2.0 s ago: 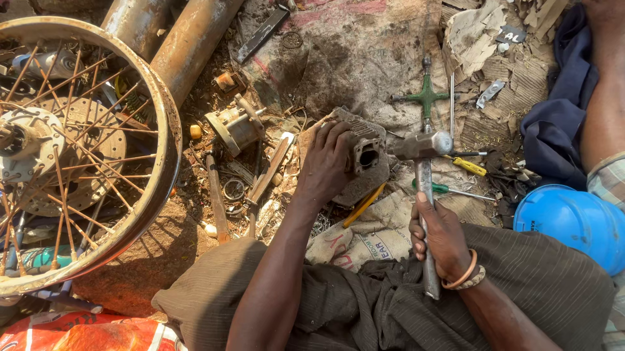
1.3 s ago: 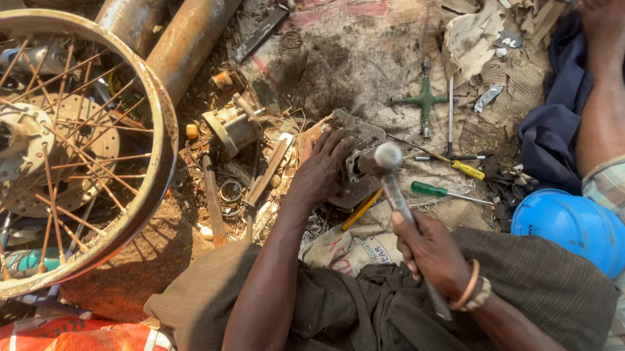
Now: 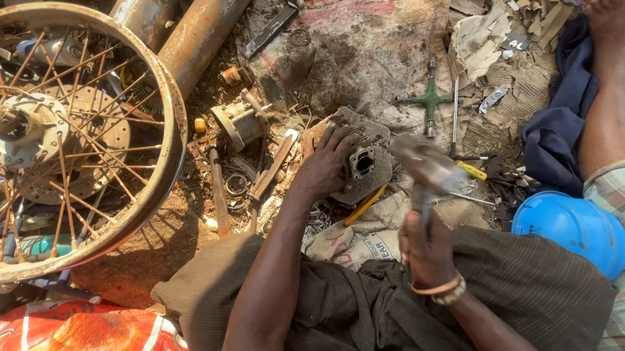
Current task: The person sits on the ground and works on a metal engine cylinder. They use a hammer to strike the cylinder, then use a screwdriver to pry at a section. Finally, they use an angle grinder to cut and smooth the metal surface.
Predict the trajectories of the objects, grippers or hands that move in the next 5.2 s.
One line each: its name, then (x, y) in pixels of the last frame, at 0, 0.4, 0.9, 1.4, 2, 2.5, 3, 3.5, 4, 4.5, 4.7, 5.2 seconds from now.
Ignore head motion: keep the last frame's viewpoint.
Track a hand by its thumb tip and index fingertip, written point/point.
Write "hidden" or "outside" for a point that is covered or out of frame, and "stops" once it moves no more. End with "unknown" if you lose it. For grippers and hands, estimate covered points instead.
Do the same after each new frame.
steel hammer with metal handle: (423, 200) (417, 202) (477, 175) (487, 159) (480, 172) (458, 183) (455, 189) (470, 190) (484, 199) (488, 207) (395, 199) (390, 241)
flat steel chisel bar: (273, 165) (273, 165) (273, 165) (273, 165) (273, 165) (273, 165) (273, 165) (273, 165) (273, 165) (273, 165) (273, 165) (278, 152)
left hand: (347, 194)/(356, 142) (342, 181)/(372, 146) (340, 179)/(362, 134) (350, 199)/(361, 133) (361, 207)/(357, 133) (353, 205)/(358, 132) (350, 206)/(357, 135) (349, 202)/(352, 127) (355, 202)/(349, 127) (352, 196)/(349, 126) (353, 196)/(350, 125) (271, 168)/(264, 157)
right hand: (414, 209)/(405, 230) (415, 209)/(405, 232) (473, 199)/(452, 220) (483, 182)/(463, 208) (455, 189)/(441, 216) (446, 199)/(433, 227) (415, 206)/(421, 223) (417, 205)/(424, 222) (418, 215)/(427, 223) (438, 225)/(429, 234) (387, 212)/(387, 229) (375, 240)/(378, 246)

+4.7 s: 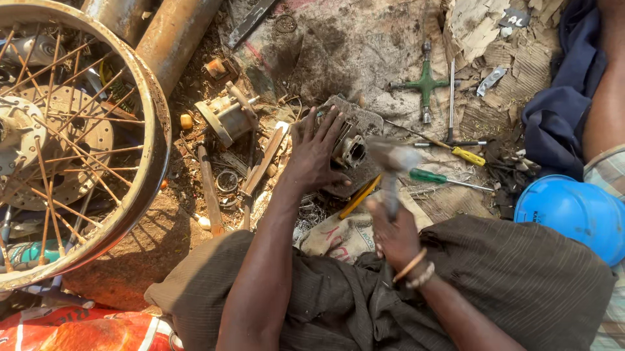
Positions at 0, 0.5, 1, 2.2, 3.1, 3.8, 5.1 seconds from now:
steel hammer with metal handle: (390, 190) (388, 231) (379, 226) (384, 267) (389, 274) (395, 263) (498, 210)
flat steel chisel bar: (265, 159) (270, 145) (286, 129) (420, 169) (389, 148) (397, 140) (392, 148)
left hand: (348, 188)/(342, 114) (264, 161)/(257, 150) (275, 156)/(264, 138) (434, 181)/(448, 164) (431, 142)/(430, 124) (432, 136)/(422, 130) (419, 142)/(412, 142)
right hand: (382, 204)/(383, 221) (372, 231)/(376, 236) (363, 226)/(363, 227) (375, 232)/(375, 238) (383, 235)/(379, 239) (391, 226)/(387, 236) (502, 243)/(500, 264)

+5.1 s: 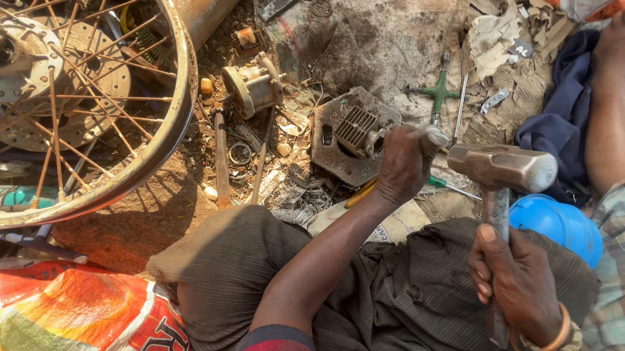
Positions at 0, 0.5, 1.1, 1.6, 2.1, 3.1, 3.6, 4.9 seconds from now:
steel hammer with metal handle: (496, 214) (598, 258) hidden hidden hidden (595, 251) (594, 290) (554, 266)
flat steel chisel bar: (415, 141) (427, 149) (432, 135) (434, 151) (427, 139) (429, 152) (430, 144) (426, 167)
left hand: (433, 143)/(427, 141) (456, 152)/(460, 142) (463, 127)/(455, 119) (462, 144)/(454, 138) (461, 132)/(442, 132) (466, 149)/(458, 141) (460, 140)/(452, 131) (455, 172)/(441, 162)
right hand: (498, 245)/(491, 264) (595, 279)/(567, 293) (579, 190)/(542, 208) (588, 217)/(555, 237) (600, 145)/(557, 173) (604, 272)/(560, 282) (596, 241)/(554, 263) (557, 290)/(517, 298)

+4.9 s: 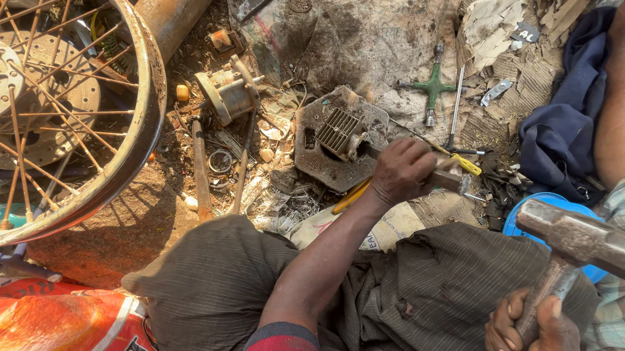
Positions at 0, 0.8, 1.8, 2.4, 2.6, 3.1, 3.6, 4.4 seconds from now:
steel hammer with metal handle: (559, 273) (558, 277) hidden hidden (551, 277) (429, 246) (429, 243) (426, 248)
flat steel chisel bar: (418, 169) (421, 163) (422, 159) (432, 172) (418, 157) (308, 167) (306, 133) (330, 178)
left hand: (449, 173)/(434, 162) (453, 167)/(438, 162) (448, 160)/(434, 154) (457, 169)/(454, 161) (444, 147)/(428, 143) (344, 165)/(328, 114) (337, 138)/(315, 123) (367, 165)/(371, 130)
right hand: (562, 299)/(518, 305) (578, 285)/(527, 298) (555, 254)/(519, 273) (606, 299)/(574, 314) (531, 296)/(504, 309) (432, 247)/(416, 268) (432, 247)/(417, 266) (425, 251)/(412, 271)

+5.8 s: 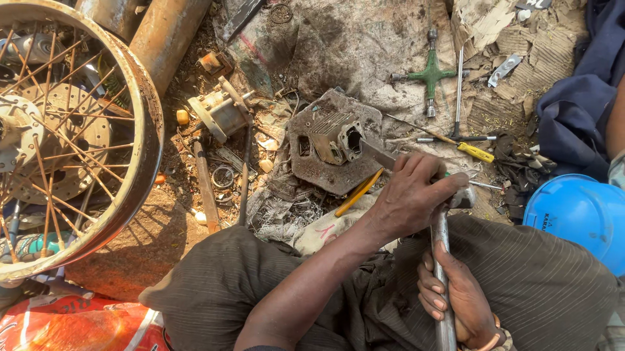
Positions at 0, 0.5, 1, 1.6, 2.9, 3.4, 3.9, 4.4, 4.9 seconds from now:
steel hammer with metal handle: (440, 244) (473, 247) (474, 249) (597, 288) (362, 251) (361, 247) (370, 250) (379, 256) (379, 256)
finned metal engine cylinder: (336, 137) (336, 137) (336, 137) (336, 137) (336, 137) (336, 137) (340, 140) (411, 157) (392, 151)
flat steel chisel bar: (400, 168) (398, 164) (398, 163) (404, 174) (313, 170) (312, 180) (246, 188) stops
left hand: (449, 201)/(466, 182) (446, 165)/(431, 165) (442, 165)/(426, 160) (446, 173)/(434, 173) (354, 139)/(349, 156) (361, 151)/(355, 162) (337, 174)/(338, 105) (399, 196)/(392, 118) (340, 151)/(325, 124)
right hand: (445, 245)/(429, 266) (475, 263)/(451, 275) (477, 274)/(455, 286) (563, 311)/(522, 307) (356, 231)/(352, 249) (354, 231)/(348, 248) (361, 263)/(363, 253) (416, 164)/(431, 117) (380, 172)/(404, 126)

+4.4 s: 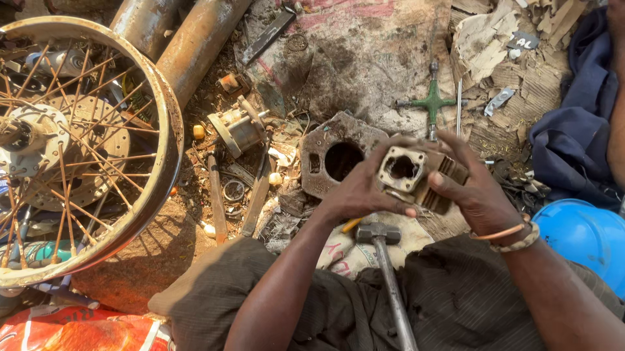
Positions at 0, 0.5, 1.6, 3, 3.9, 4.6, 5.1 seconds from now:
finned metal engine cylinder: (420, 175) (398, 171) (419, 173) (350, 158) (343, 162) stops
left hand: (406, 213)/(399, 140) (347, 170)/(333, 144) (396, 187)/(393, 178) (357, 185)/(332, 148) (290, 147)/(274, 136) (319, 164)/(311, 155) outside
right hand: (424, 182)/(436, 140) (386, 191)/(407, 148) (439, 178)/(424, 142) (362, 206)/(372, 157) outside outside/(566, 348) unknown

